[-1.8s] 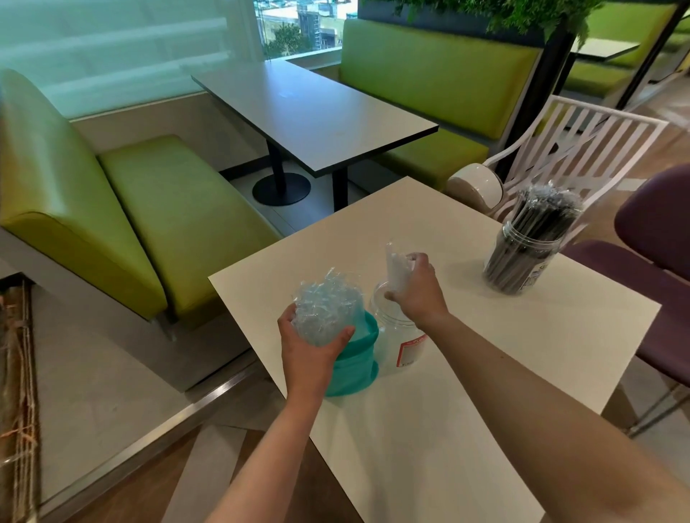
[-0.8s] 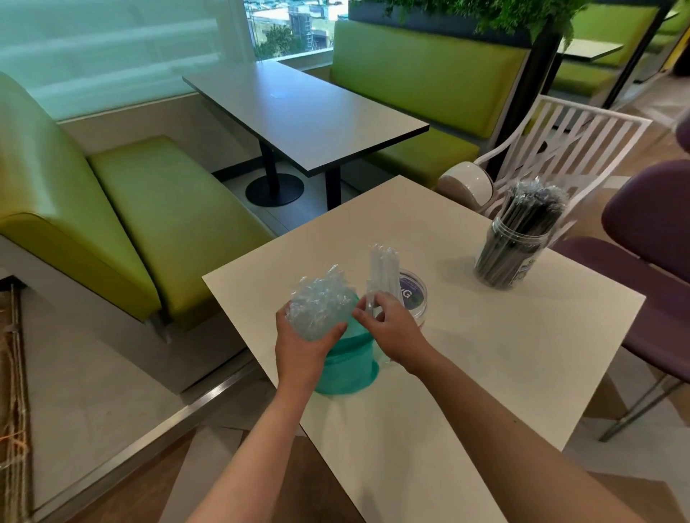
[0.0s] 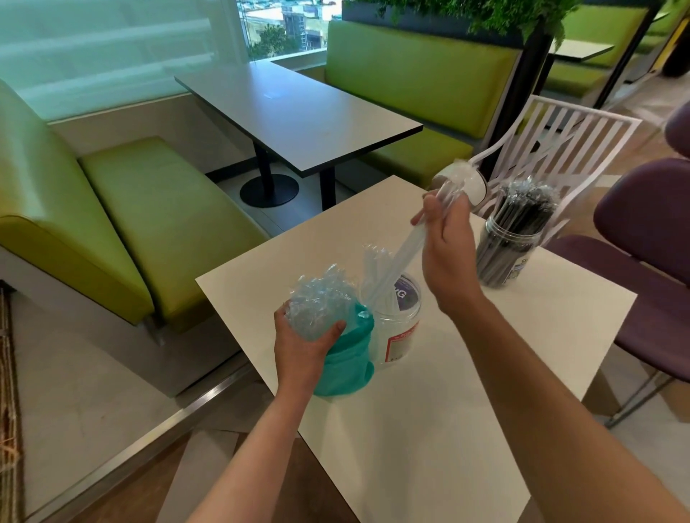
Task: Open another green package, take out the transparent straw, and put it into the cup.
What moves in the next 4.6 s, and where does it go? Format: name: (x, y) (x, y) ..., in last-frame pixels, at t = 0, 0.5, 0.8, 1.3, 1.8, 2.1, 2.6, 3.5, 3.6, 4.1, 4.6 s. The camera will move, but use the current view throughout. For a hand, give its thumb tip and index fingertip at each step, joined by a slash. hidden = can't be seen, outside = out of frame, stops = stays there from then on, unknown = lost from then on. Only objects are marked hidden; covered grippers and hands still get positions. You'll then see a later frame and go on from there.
small bunch of clear straws: (418, 235) (384, 274) (393, 269) hidden hidden hidden hidden hidden hidden hidden hidden
small bunch of clear straws: hidden hidden hidden (356, 309) (376, 306) (365, 305) (371, 305) (413, 236) (415, 233) (437, 223) (419, 265)
right hand: (434, 196)/(425, 198) (373, 269)/(381, 266) (370, 285)/(378, 272) (343, 316)/(348, 296) (363, 303)/(365, 298) (351, 311)/(354, 300) (356, 307)/(358, 302) (423, 192)/(420, 194) (422, 187)/(420, 190) (445, 169)/(446, 165) (405, 261)/(416, 265)

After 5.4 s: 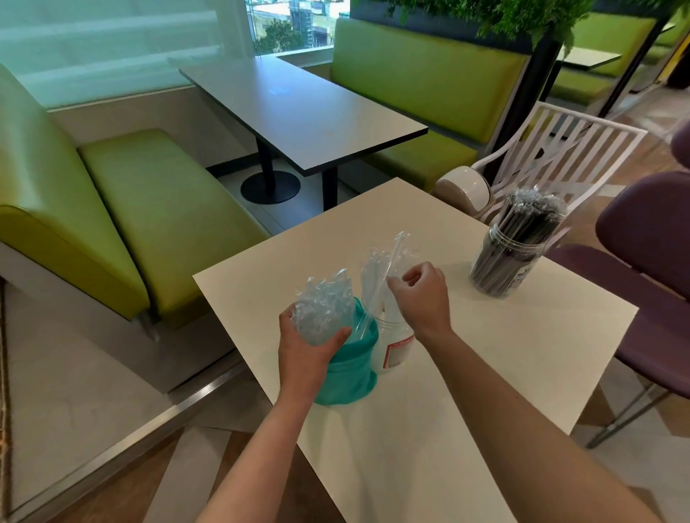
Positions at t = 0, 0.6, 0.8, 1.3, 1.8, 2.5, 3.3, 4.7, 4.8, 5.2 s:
single clear wrapped straw: (382, 283) (374, 278) (369, 285) (375, 279) (416, 207) (375, 270) hidden hidden hidden hidden
small bunch of clear straws: hidden hidden hidden hidden hidden hidden hidden (363, 311) (366, 310) (381, 277)
right hand: (391, 275)/(407, 274) (369, 262)/(390, 263) (365, 267)/(379, 268) (368, 273)/(384, 271) (403, 202)/(407, 194) (369, 281)/(367, 263) (366, 273)/(380, 255) (341, 329)/(350, 299) (343, 324)/(350, 302) (364, 283)/(361, 279)

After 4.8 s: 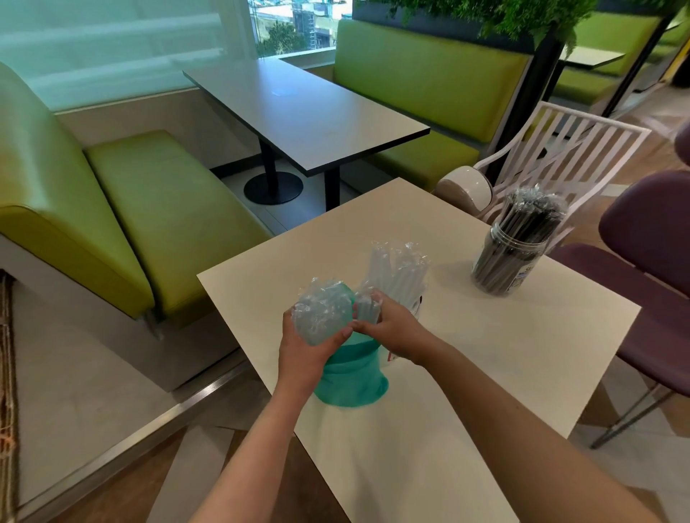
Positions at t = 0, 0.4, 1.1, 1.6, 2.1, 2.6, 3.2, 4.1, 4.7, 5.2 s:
green plastic bag: (351, 370) (350, 361) (346, 357) (345, 355) (346, 355) (347, 355) (347, 355) (350, 359) (352, 365) (352, 375)
small bunch of clear straws: (368, 307) (382, 275) (405, 245) (388, 250) (378, 268) hidden hidden hidden hidden hidden
left hand: (353, 329)/(307, 301) (348, 322)/(303, 297) (344, 318)/(298, 295) (344, 319)/(299, 296) (344, 318)/(298, 295) (346, 319)/(301, 295) (346, 319)/(300, 296) (350, 321)/(306, 297) (351, 327)/(309, 299) (352, 338)/(318, 304)
right hand: (344, 321)/(352, 299) (365, 281)/(362, 277) (398, 212)/(412, 201) (375, 226)/(390, 212) (366, 239)/(367, 215) (368, 273)/(376, 233) (368, 275)/(372, 249) (379, 275)/(401, 268) (373, 315)/(377, 287) (346, 319)/(352, 298)

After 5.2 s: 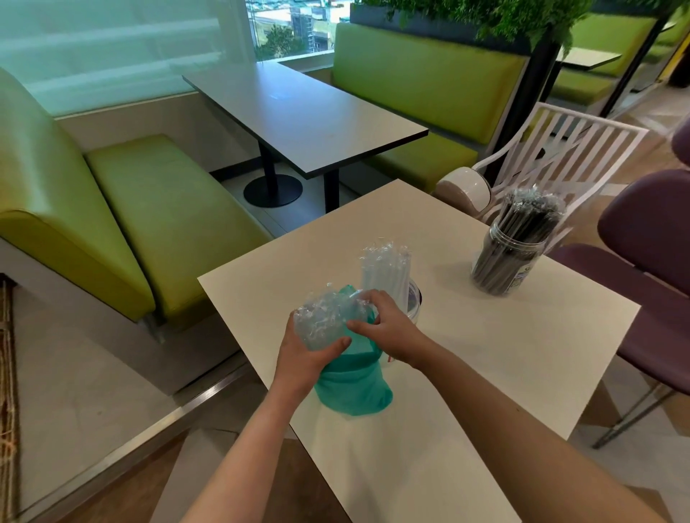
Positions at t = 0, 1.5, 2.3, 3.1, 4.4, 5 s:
green plastic bag: (353, 375) (351, 360) (350, 357) (349, 358) (351, 372) (350, 365)
large bundle of clear wrapped straws: (325, 318) (323, 304) (319, 303) (318, 306) (319, 315) (321, 309)
small bunch of clear straws: (358, 310) (407, 244) (412, 272) hidden hidden hidden
small bunch of clear straws: hidden hidden hidden hidden (366, 309) (409, 245)
left hand: (353, 339)/(319, 305) (351, 317)/(306, 294) (347, 317)/(304, 294) (347, 319)/(306, 296) (348, 326)/(318, 301) (350, 317)/(312, 295)
right hand: (346, 320)/(352, 299) (418, 191)/(422, 193) (397, 278)/(417, 249) (383, 295)/(383, 288) (352, 314)/(352, 301) (414, 204)/(410, 204)

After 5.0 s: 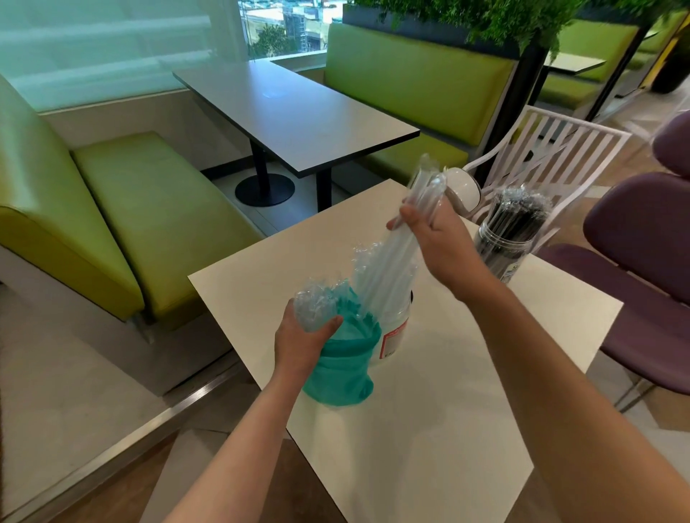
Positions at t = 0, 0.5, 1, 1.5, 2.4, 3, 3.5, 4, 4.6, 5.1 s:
small bunch of clear straws: (400, 242) (385, 258) (370, 269) hidden hidden hidden hidden hidden hidden hidden
small bunch of clear straws: hidden hidden hidden hidden hidden (341, 299) (358, 307) (404, 240) (379, 259) (366, 264)
right hand: (405, 201)/(402, 201) (373, 252)/(378, 246) (355, 269)/(359, 263) (347, 273)/(353, 254) (360, 301)/(358, 291) (323, 327)/(332, 295) (337, 312)/(341, 308) (403, 207)/(407, 205) (357, 269)/(375, 241) (350, 268)/(353, 253)

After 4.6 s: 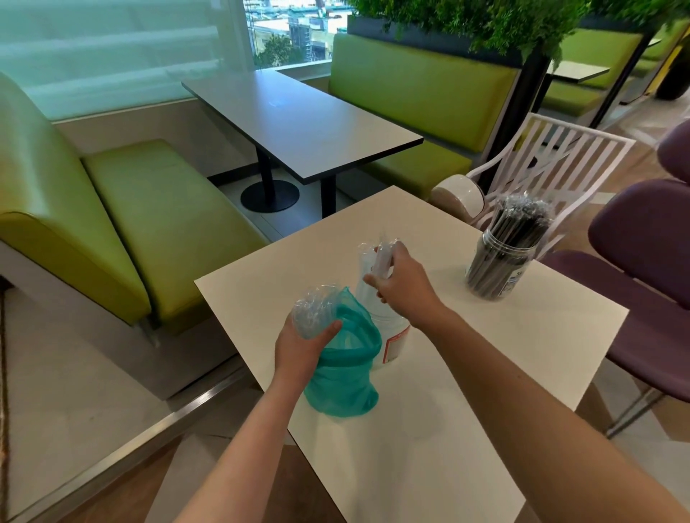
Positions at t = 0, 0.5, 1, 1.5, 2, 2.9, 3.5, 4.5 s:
green plastic bag: (343, 366) (343, 366) (343, 366) (343, 367) (338, 380) (350, 393) (349, 388) (342, 378)
small bunch of clear straws: (383, 265) (370, 270) hidden hidden hidden hidden hidden hidden
small bunch of clear straws: hidden hidden hidden hidden hidden (354, 323) (363, 318) (404, 236)
left hand: (342, 319)/(311, 302) (342, 318)/(308, 302) (340, 319)/(308, 302) (342, 318)/(309, 300) (340, 316)/(313, 302) (340, 341)/(319, 319) (345, 329)/(323, 308) (345, 321)/(319, 303)
right hand: (361, 275)/(378, 247) (354, 273)/(357, 259) (355, 289)/(358, 262) (354, 278)/(356, 247) (335, 346)/(344, 322) (340, 341)/(347, 333) (349, 332)/(354, 319) (392, 231)/(407, 211)

